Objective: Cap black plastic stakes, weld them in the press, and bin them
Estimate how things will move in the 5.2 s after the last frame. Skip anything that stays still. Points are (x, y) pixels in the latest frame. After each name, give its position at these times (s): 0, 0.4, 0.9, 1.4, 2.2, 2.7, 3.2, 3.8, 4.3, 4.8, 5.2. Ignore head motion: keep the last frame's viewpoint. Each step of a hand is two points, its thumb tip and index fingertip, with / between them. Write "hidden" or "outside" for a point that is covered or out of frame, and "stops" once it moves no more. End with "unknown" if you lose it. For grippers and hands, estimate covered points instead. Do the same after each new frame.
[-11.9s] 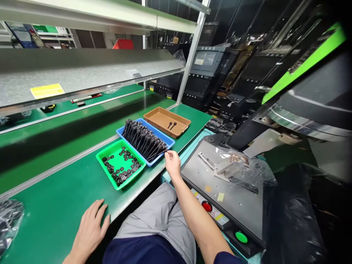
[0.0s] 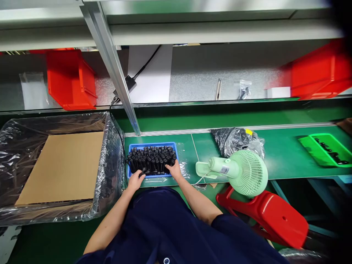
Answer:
bunch of black stakes: (171, 161) (170, 157) (168, 152) (54, 181) (27, 167) (26, 161) (7, 151) outside stops
black capped stake: (144, 172) (142, 171) (117, 180) (41, 182) hidden hidden hidden hidden hidden hidden hidden
black capped stake: hidden hidden hidden hidden hidden (31, 170) (47, 152) (56, 138) hidden hidden hidden
black capped stake: hidden hidden hidden hidden hidden hidden hidden hidden (29, 146) (53, 142) (58, 143)
left hand: (144, 174)/(143, 175) (146, 172)/(145, 173) (121, 186)/(130, 184) (42, 186)/(59, 176) (35, 169)/(40, 159) (33, 166)/(36, 159) (16, 153)/(19, 148) (8, 150)/(12, 149) (11, 150)/(14, 146) unknown
right hand: (166, 164)/(170, 159) (167, 161)/(170, 158) (160, 155)/(164, 152) (43, 187)/(51, 177) unknown

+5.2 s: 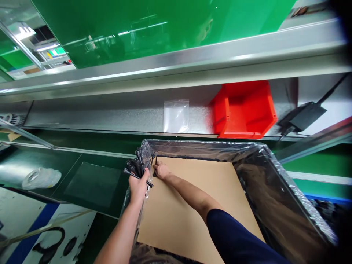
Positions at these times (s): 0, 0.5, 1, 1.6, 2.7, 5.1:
bunch of black stakes: (137, 169) (139, 170) (145, 172) (140, 170) (141, 171) hidden
black capped stake: hidden hidden hidden hidden (163, 172) (157, 165)
left hand: (148, 170)/(145, 168) (149, 171)/(146, 169) (156, 176)/(154, 173) (153, 172)/(149, 170) (152, 175)/(148, 173) unknown
right hand: (156, 170)/(154, 169) (155, 170)/(150, 164) (156, 162)/(155, 166) unknown

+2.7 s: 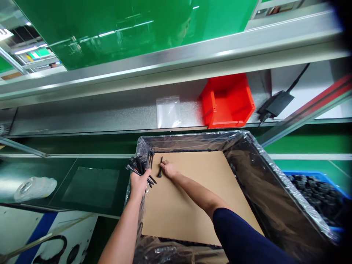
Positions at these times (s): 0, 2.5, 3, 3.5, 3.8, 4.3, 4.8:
bunch of black stakes: (140, 167) hidden hidden (148, 168) (148, 168) (141, 168) (144, 167)
black capped stake: (161, 167) (155, 161) hidden hidden hidden hidden hidden
black capped stake: hidden hidden hidden hidden (156, 168) (161, 163) (158, 163)
right hand: (162, 166)/(161, 167) (160, 166)/(157, 165) (157, 158)/(158, 159) unknown

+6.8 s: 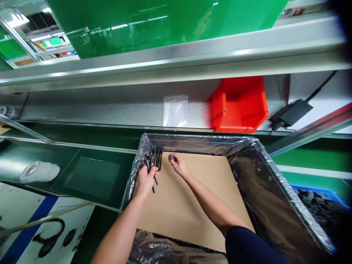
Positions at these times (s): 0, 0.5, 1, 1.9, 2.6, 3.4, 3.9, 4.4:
black capped stake: (171, 158) (163, 162) (162, 160) hidden hidden hidden hidden hidden
black capped stake: hidden hidden (160, 165) (165, 157) hidden hidden hidden hidden
black capped stake: hidden hidden hidden hidden hidden (160, 175) (171, 163) (174, 162)
left hand: (156, 166)/(154, 164) (153, 164)/(152, 162) (159, 169)/(157, 170) (160, 170)/(158, 171) (156, 165)/(156, 166) (158, 165)/(157, 174) (155, 164)/(154, 161) (151, 162)/(151, 160)
right hand: (170, 158)/(168, 159) (163, 164)/(160, 163) (162, 163)/(159, 165) (162, 158)/(164, 157) (172, 158)/(170, 160) (165, 165)/(162, 167) (172, 168)/(170, 167) (172, 162)/(173, 162)

